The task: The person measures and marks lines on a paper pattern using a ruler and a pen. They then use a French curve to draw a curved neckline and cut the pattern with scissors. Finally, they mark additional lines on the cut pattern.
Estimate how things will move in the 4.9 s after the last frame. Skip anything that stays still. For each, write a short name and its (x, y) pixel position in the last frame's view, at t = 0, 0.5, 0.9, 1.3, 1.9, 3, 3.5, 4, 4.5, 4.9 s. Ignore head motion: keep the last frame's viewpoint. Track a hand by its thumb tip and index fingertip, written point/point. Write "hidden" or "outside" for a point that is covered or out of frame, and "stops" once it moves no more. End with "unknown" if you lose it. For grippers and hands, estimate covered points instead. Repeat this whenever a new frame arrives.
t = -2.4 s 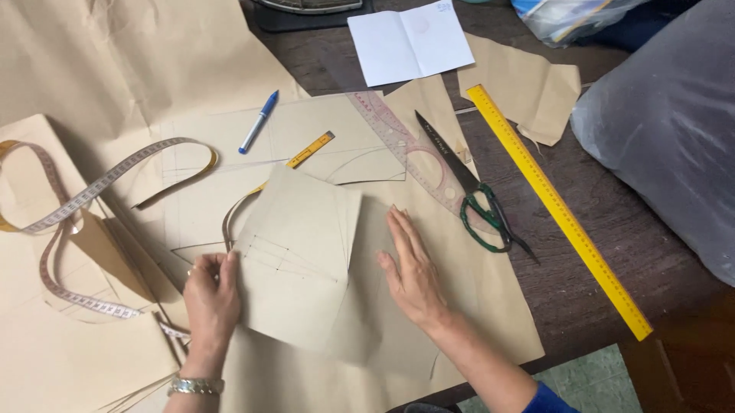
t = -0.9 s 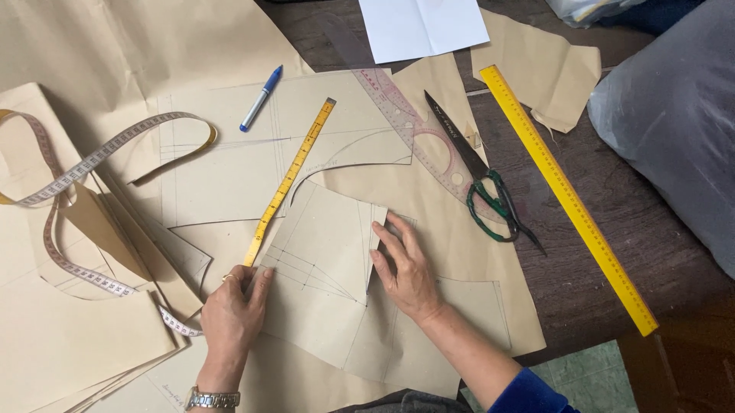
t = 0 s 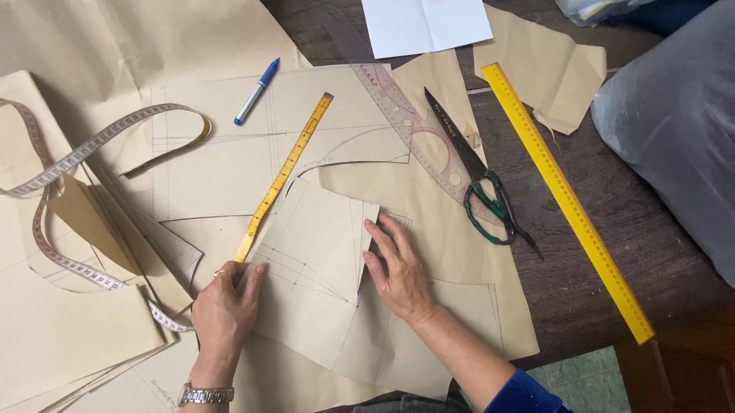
paper bodice pattern with folded dart: (353, 296) (351, 296) (350, 295) (350, 294) (358, 296) (381, 274) stops
blue and white pen: (257, 92) (257, 92) (257, 92) (257, 92) (257, 92) (257, 92) (254, 98) (352, 120) (390, 178) (394, 179)
left hand: (263, 266)/(248, 280) (263, 266)/(247, 280) (251, 271)/(238, 293) (246, 277)/(235, 278) (344, 264)/(352, 236) (363, 255)/(356, 220) (365, 254)/(357, 217) (364, 252)/(356, 212) (364, 251)/(354, 201) (363, 245)/(354, 200)
right hand: (368, 254)/(368, 222) (375, 248)/(378, 215) (372, 250)/(376, 216) (354, 261)/(357, 225) (369, 249)/(356, 228) (371, 151)/(373, 151) (274, 95)/(258, 95) (337, 117)/(342, 119) (371, 177)/(376, 172) (374, 183)/(374, 182)

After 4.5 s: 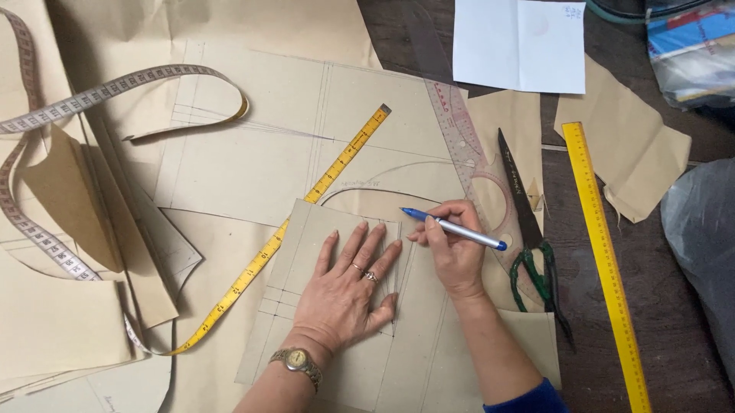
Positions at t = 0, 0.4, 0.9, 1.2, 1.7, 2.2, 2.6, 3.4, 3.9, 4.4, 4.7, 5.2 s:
blue and white pen: (454, 228) (455, 229) (453, 227) (452, 227) (453, 227) (454, 226) (453, 228) (436, 228) (435, 227) (435, 227) (435, 227) (459, 224)
right hand: (428, 218)/(433, 213) (427, 224)/(427, 222) (425, 224)/(426, 222) (425, 224)/(425, 222) (424, 224)/(425, 223) (426, 222)/(425, 222) (423, 223)/(424, 221) (406, 226)/(408, 222) (406, 227)/(408, 221) (407, 227)/(407, 221) (407, 227)/(407, 221) (429, 220)/(432, 214)

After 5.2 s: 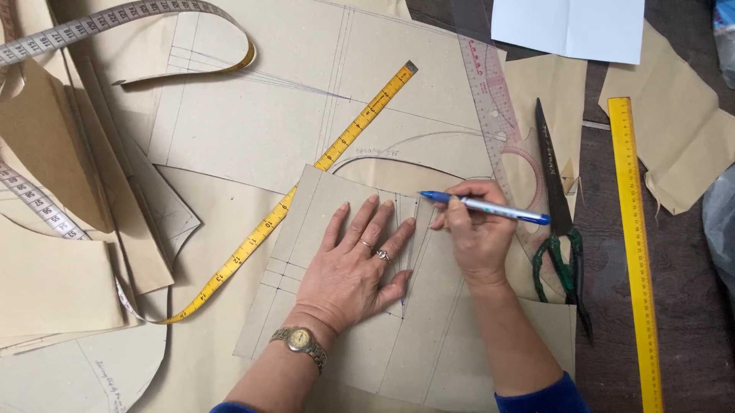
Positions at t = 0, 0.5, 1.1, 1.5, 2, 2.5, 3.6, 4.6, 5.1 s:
blue and white pen: (483, 206) (498, 222) (497, 220) (497, 219) (497, 220) (497, 218) (540, 229) (659, 181) (589, 227)
right hand: (450, 199)/(453, 194) (466, 213)/(466, 210) (464, 211)/(465, 207) (465, 211)/(465, 207) (465, 211)/(465, 207) (463, 210)/(464, 206) (517, 204)/(517, 194) (606, 174)/(645, 153) (551, 222)/(577, 206)

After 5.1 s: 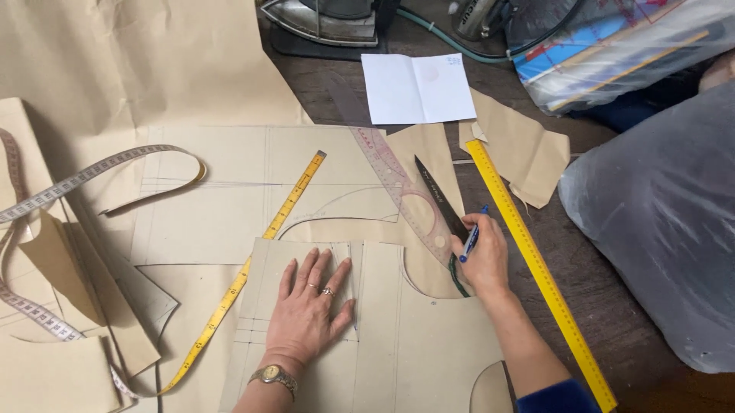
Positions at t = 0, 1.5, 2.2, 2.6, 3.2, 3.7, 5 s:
blue and white pen: (473, 235) (508, 204) (477, 203) stops
green-handled scissors: (461, 232) (545, 220) (531, 209) stops
yellow straight ruler: (536, 266) (572, 237) stops
right hand: (453, 239)/(466, 222) (505, 207)/(495, 188) (454, 220)/(443, 199) (377, 301)/(377, 271) (367, 315)/(356, 299) (361, 317)/(351, 295) (360, 316)/(348, 295)

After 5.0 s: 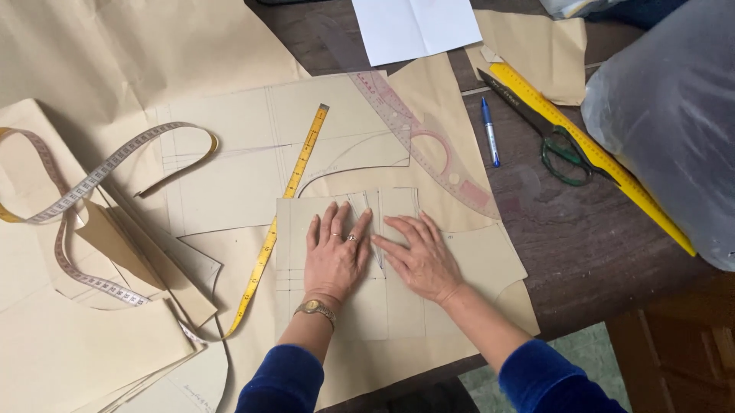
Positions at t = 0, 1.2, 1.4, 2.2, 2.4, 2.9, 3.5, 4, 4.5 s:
transparent pink French curve: (407, 124) (407, 124) (407, 124) (410, 124) (414, 119) (468, 113) (531, 118) (548, 122) (543, 121)
white folded note paper: (416, 24) (416, 24) (416, 24) (416, 24) (416, 24) (439, 11) (475, 19) (476, 19) outside
left hand: (369, 241)/(371, 214) (374, 229)/(368, 216) (371, 224)/(369, 217) (375, 230)/(372, 211) stops
right hand: (385, 255)/(372, 237) (443, 241)/(430, 233) (477, 227)/(465, 220) (466, 203)/(459, 154) (462, 200)/(461, 145) (509, 200)/(509, 149) (529, 170)/(545, 130) (514, 138)/(509, 125) (467, 44)/(467, 32)

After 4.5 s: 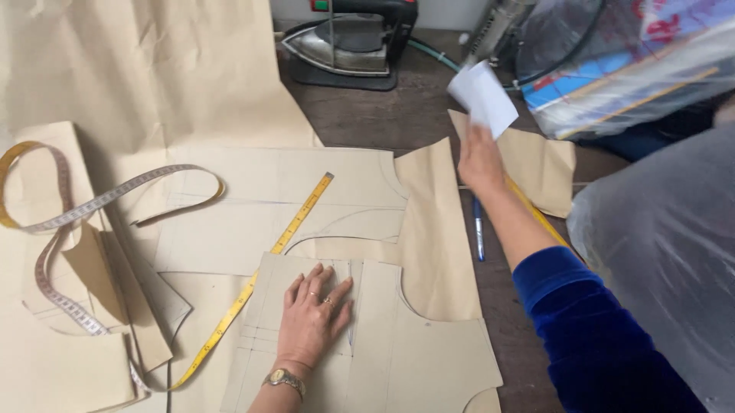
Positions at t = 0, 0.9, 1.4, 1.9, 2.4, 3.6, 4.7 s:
white folded note paper: (482, 99) (442, 126) stops
left hand: (350, 302)/(349, 282) (287, 364)/(286, 336) (233, 378)/(223, 355) (241, 374)/(238, 376) (241, 374)/(239, 384) stops
right hand: (466, 145)/(467, 135) (492, 313)/(489, 301) (483, 331)/(484, 324) (483, 331)/(488, 335) (487, 328)/(488, 331) stops

